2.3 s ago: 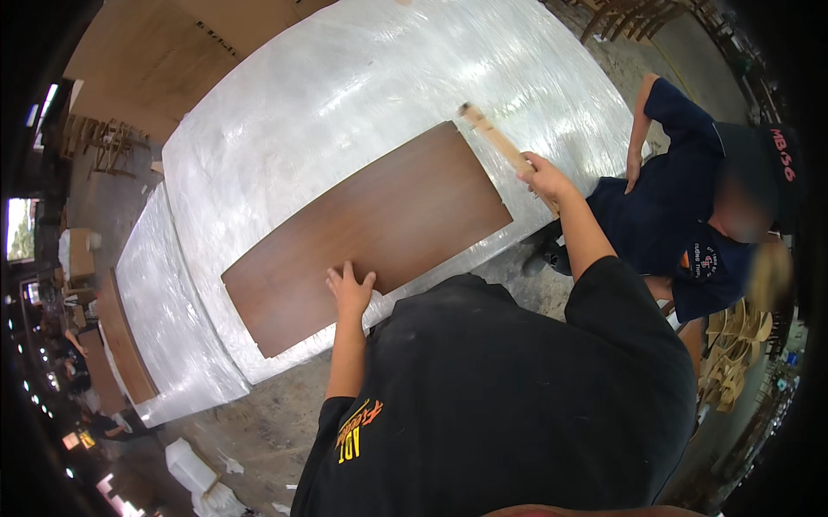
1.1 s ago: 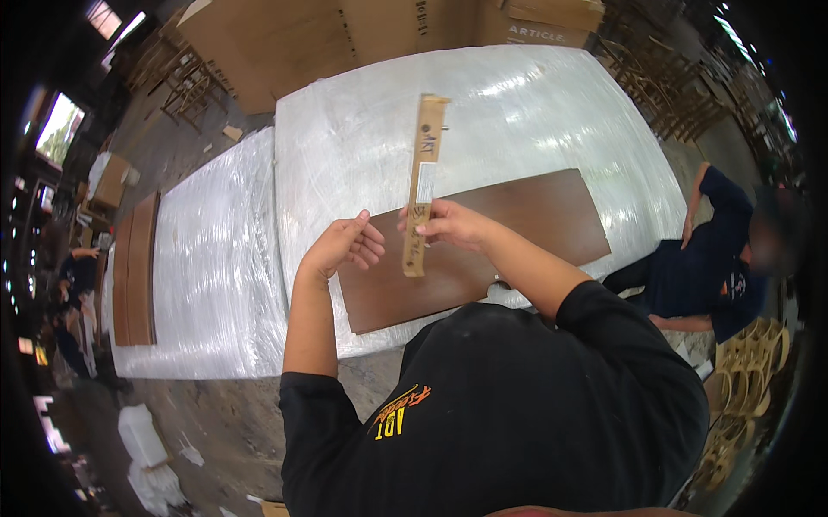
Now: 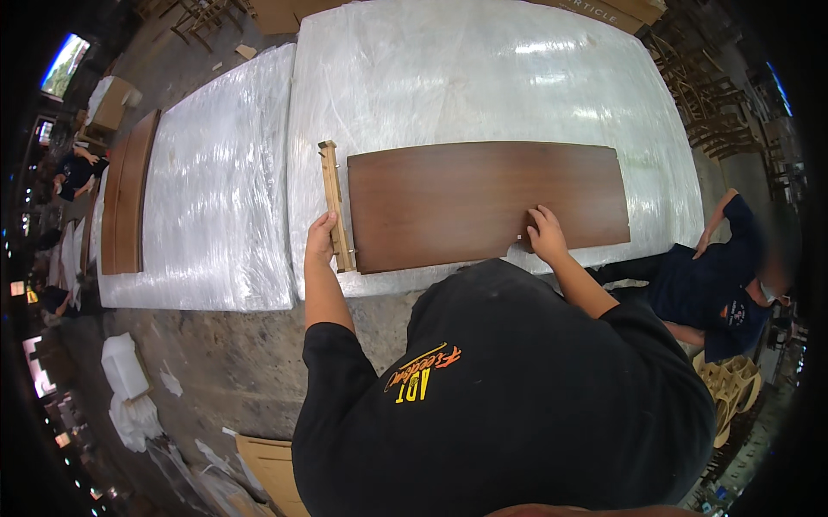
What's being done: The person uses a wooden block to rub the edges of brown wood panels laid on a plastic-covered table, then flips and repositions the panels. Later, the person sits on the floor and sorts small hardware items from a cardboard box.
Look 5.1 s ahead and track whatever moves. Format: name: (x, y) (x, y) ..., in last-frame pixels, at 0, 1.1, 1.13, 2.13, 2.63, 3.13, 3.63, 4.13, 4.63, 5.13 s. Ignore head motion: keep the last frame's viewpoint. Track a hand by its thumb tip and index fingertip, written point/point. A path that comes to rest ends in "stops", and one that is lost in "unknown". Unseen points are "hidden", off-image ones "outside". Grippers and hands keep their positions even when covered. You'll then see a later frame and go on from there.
light wooden block with metal pins: (336, 207) (331, 207) (329, 205) (331, 223) (349, 214) (348, 217) (349, 207) (348, 207) (305, 211) (543, 195)
left hand: (336, 212)/(342, 209) (337, 220)/(337, 213) (336, 221)/(334, 212) (332, 215)/(338, 214) (345, 206)/(352, 204) (348, 208)/(352, 208) (351, 198)/(352, 206) (351, 200)/(351, 207) (304, 202)/(308, 205) (538, 204)/(537, 188)
right hand: (530, 226)/(531, 208) (521, 222)/(527, 204) (519, 217)/(524, 201) (398, 234)/(404, 230) (498, 221)/(503, 235) (494, 213)/(503, 232) (489, 207)/(504, 232) (489, 204)/(503, 233) (492, 208)/(494, 230) (532, 200)/(524, 196)

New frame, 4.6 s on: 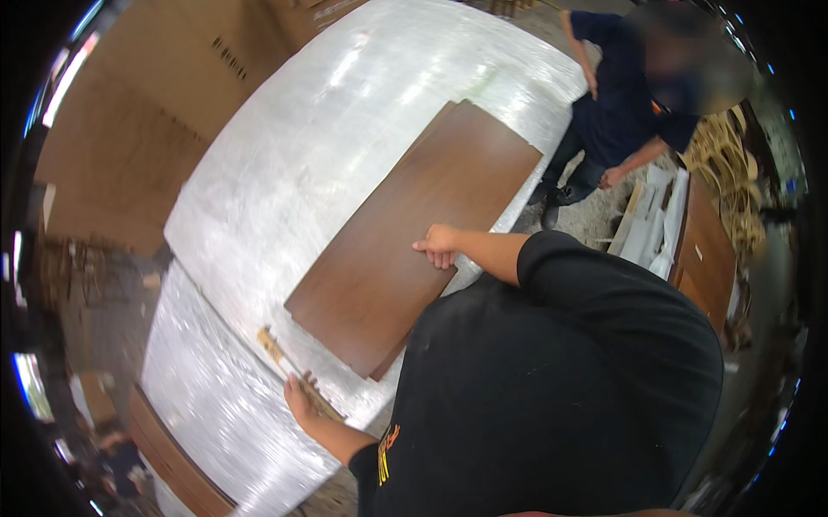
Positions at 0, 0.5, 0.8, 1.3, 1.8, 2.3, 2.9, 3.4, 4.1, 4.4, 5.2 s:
light wooden block with metal pins: (298, 376) (434, 204) (506, 142) (495, 131) (496, 132) (504, 114) (372, 258) (321, 346) (324, 342) (292, 363) (532, 145)
left hand: (291, 372)/(296, 369) (435, 219)/(424, 205) (469, 211)/(455, 197) (460, 246)/(431, 231) (461, 252)/(432, 231) (465, 247)/(434, 227) (369, 248)/(372, 245) (305, 338)/(319, 336) (313, 331)/(320, 337) (280, 356)/(286, 351) (339, 359)/(345, 377)
right hand: (415, 244)/(432, 257) (430, 217)/(424, 215) (503, 153)/(499, 149) (493, 124)/(499, 136) (493, 128)/(498, 141) (503, 116)/(510, 124) (432, 237)/(422, 223) (473, 226)/(479, 226) (466, 223)/(478, 226) (461, 227)/(468, 231) (527, 155)/(530, 150)

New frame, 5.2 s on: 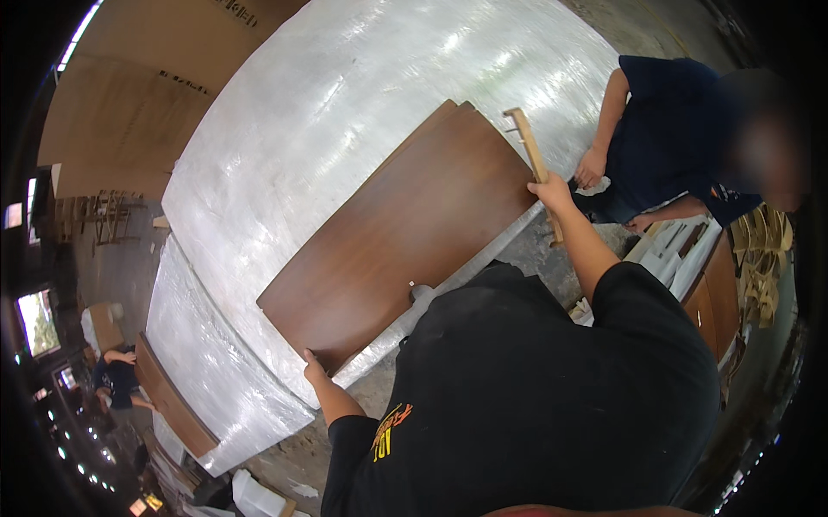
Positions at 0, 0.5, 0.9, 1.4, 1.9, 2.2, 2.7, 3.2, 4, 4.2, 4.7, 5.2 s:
light wooden block with metal pins: (540, 172) (481, 108) (498, 116) (534, 180) (522, 155) (537, 148) (539, 161) (518, 158) (520, 165) (521, 166) (524, 147) (347, 276)
brown notched wood panel with white sticker: (395, 233) (357, 204) (301, 155) stops
brown notched wood panel: hidden (413, 265) (392, 230) (411, 246) (420, 249) (419, 249) (416, 250) stops
left hand: (305, 348)/(310, 360) (274, 336)/(290, 346) (313, 262)/(306, 261) (335, 240)/(325, 251) (340, 239)/(335, 257) (338, 242)/(334, 258) (337, 241)/(334, 257) (336, 246)/(332, 258) (336, 246)/(333, 259) (335, 245)/(332, 259) (310, 251)/(314, 248) (341, 272)/(348, 264)
right hand: (529, 184)/(536, 176) (476, 123)/(485, 118) (488, 131)/(496, 127) (523, 191)/(529, 190) (520, 154)/(528, 160) (536, 138)/(532, 151) (541, 148)/(533, 153) (521, 151)/(520, 153) (517, 169)/(515, 158) (520, 174)/(517, 156) (525, 161)/(527, 149) (386, 285)/(381, 268)

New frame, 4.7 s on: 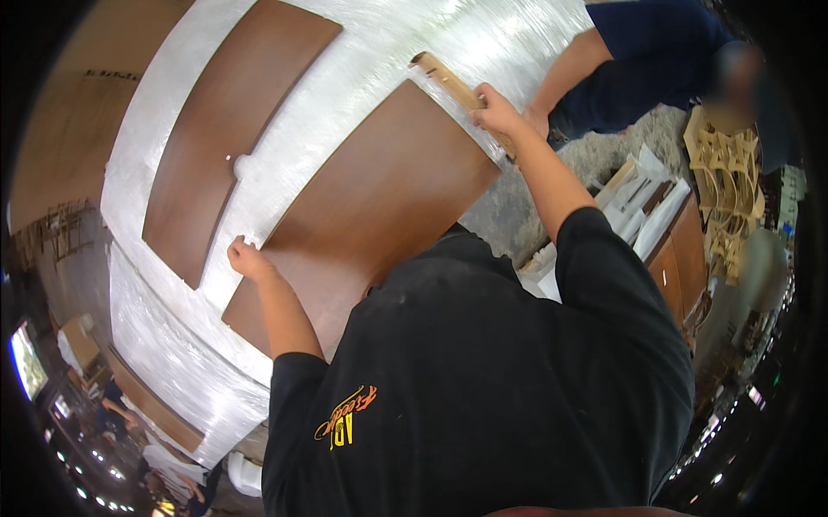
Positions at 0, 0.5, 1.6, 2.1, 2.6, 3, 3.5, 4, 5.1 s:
light wooden block with metal pins: (468, 101) (283, 259) (261, 348) (260, 349) (260, 345) (258, 348) (256, 347) (257, 346) (384, 169)
brown notched wood panel: (360, 220) (360, 220) (349, 224) (339, 233) (334, 233) (333, 241) (331, 239) (334, 244) (334, 229)
left hand: (242, 238)/(246, 234) (268, 266)/(276, 254) (249, 344)/(256, 339) (250, 346)/(253, 338) (249, 343)/(256, 339) (248, 347)/(256, 342) (247, 346)/(252, 340) (250, 342)/(257, 341) (335, 263)/(318, 236)
right hand: (470, 116)/(473, 102) (314, 279)/(306, 260) (261, 240)/(280, 212) (257, 236)/(279, 216) (260, 231)/(278, 212) (260, 231)/(278, 219) (265, 226)/(283, 214) (266, 225)/(284, 214) (385, 222)/(399, 200)

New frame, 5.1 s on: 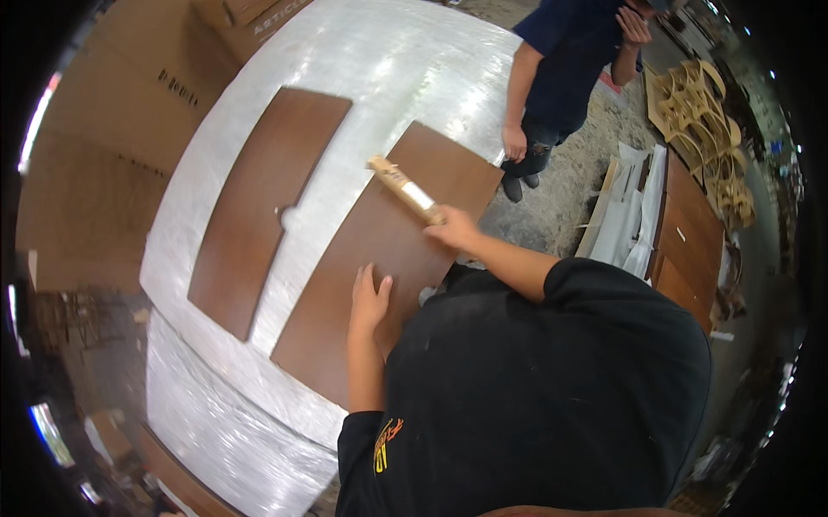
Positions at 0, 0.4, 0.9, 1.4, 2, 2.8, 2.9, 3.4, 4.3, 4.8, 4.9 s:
light wooden block with metal pins: (414, 196) (458, 87) stops
brown notched wood panel with white sticker: (257, 202) (257, 202) (257, 202) (252, 176) (295, 181) (309, 194) (307, 190) (314, 211) (364, 231) (376, 272) (375, 275)
left hand: (388, 282)/(368, 264) (387, 288)/(364, 276) (315, 310)/(306, 310) (237, 335)/(245, 349) (233, 352)/(244, 365) (236, 377)/(250, 367) (238, 374)/(252, 366) (217, 373)/(225, 377) (279, 392)/(299, 402) (317, 397)/(333, 401) (321, 397)/(336, 401)
right hand: (426, 233)/(433, 217) (470, 112)/(477, 110) (357, 181)/(361, 181) (335, 114)/(348, 103) (381, 102)/(393, 97) (402, 91)/(420, 107) (402, 90)/(420, 105) (413, 91)/(439, 108) (480, 141)/(493, 164) (503, 148)/(515, 162) (502, 149)/(517, 159)

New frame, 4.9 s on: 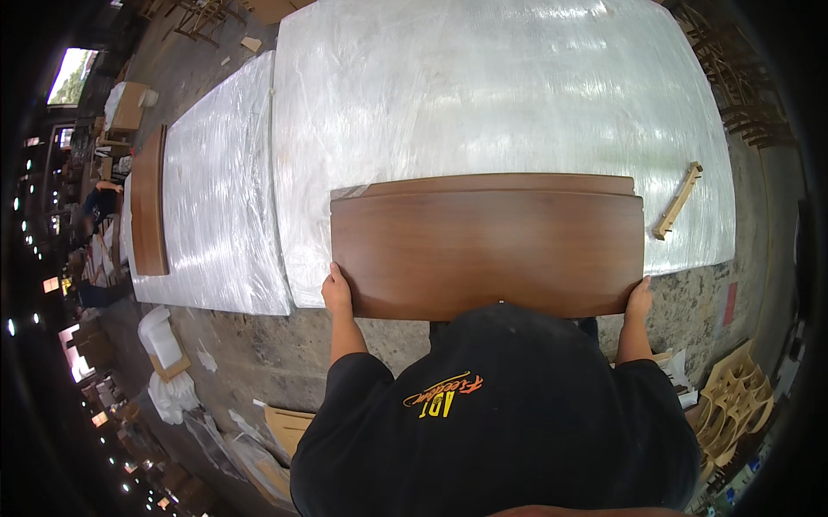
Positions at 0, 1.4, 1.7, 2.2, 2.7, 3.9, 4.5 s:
brown notched wood panel with white sticker: (490, 252) (490, 249) (489, 245) (502, 232) (490, 232) (446, 326) (389, 331)
left hand: (333, 264)/(338, 275) (300, 182)/(309, 186) (301, 199)/(310, 205) (335, 226)/(330, 238) (443, 334)/(446, 334) (440, 357)/(442, 353) (392, 363)/(402, 360)
right hand: (643, 275)/(638, 288) (649, 269)/(645, 286) (639, 267)/(640, 281) (630, 253)/(636, 267) (618, 164)/(622, 168) (521, 291)/(513, 295) (455, 297)/(470, 290)

